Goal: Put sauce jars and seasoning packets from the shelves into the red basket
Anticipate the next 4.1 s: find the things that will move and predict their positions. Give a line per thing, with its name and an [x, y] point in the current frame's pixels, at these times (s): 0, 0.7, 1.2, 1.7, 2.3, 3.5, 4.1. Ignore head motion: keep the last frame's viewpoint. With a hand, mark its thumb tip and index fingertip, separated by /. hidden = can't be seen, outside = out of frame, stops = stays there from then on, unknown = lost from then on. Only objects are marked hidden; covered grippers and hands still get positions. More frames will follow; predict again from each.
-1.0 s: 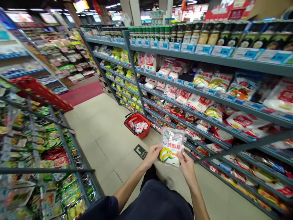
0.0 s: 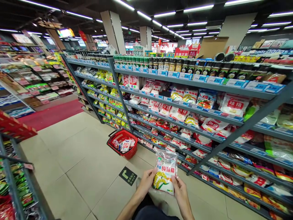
clear MSG bag with yellow corn picture: [165, 172] [166, 126] [161, 117] [186, 92] [192, 90] stops
left hand: [158, 168]/[161, 177] [160, 127]/[163, 129] [159, 123]/[163, 124] [181, 105]/[182, 104] [186, 98]/[184, 96] [181, 100]/[181, 101] [174, 97]/[171, 94]
right hand: [172, 176]/[169, 175] [172, 134]/[173, 130] [165, 130]/[170, 127] [188, 107]/[191, 104] [194, 100]/[196, 95] [189, 101]/[188, 103] [193, 98]/[198, 99]

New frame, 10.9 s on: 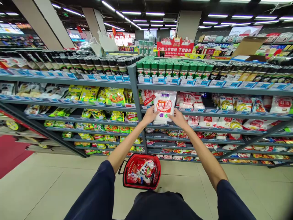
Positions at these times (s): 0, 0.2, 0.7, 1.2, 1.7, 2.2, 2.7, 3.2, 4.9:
large white spouted MSG pouch with red logo: [164, 106] [164, 103] [164, 98] [165, 96] [165, 98] [164, 96] [163, 97] [165, 97] [166, 99]
left hand: [162, 110]/[160, 107] [162, 107]/[160, 105] [162, 98]/[159, 97] [161, 97]/[159, 96] [162, 104]/[159, 102] [160, 105]/[156, 103] [158, 107]/[157, 103] unknown
right hand: [166, 115]/[168, 109] [167, 111]/[169, 106] [167, 102]/[169, 96] [167, 100]/[170, 95] [167, 104]/[171, 102] [166, 104]/[172, 102] [169, 107]/[173, 106] [170, 105]/[174, 107] [168, 102]/[171, 104]

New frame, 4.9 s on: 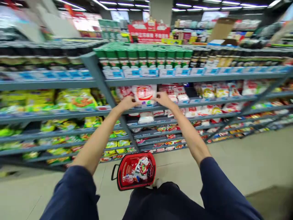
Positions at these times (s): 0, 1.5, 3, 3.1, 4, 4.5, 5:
left hand: [140, 104]/[134, 105] [133, 91]/[135, 94] unknown
right hand: [147, 98]/[151, 99] [152, 89]/[151, 88] [150, 94]/[153, 95] [151, 88]/[153, 90] [147, 102]/[150, 103] [146, 95]/[149, 90] [147, 96]/[151, 91]

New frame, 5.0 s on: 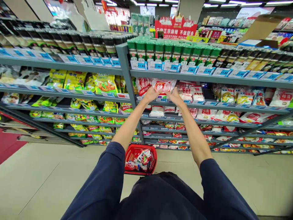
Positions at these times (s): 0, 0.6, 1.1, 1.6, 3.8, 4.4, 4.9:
smaller white MSG pouch with red logo: hidden [128, 157] [129, 163] hidden [145, 88] stops
right hand: [167, 91]/[170, 87] [148, 162]/[149, 161] [131, 166]/[131, 162] unknown

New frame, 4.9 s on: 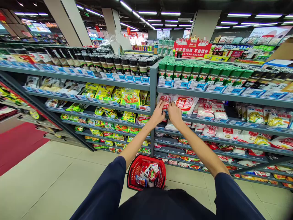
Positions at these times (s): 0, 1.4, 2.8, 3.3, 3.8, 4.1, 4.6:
blue and white seasoning packet: hidden [141, 178] [139, 174] [140, 173] [182, 174] outside outside
left hand: [163, 112]/[166, 102] [161, 110]/[159, 105] outside [132, 186]/[136, 190] [177, 170]/[174, 167] outside [246, 213]/[238, 201]
right hand: [170, 108]/[168, 105] [167, 111]/[171, 106] [143, 179]/[144, 177] [142, 175]/[142, 178] [188, 190]/[188, 183] outside outside

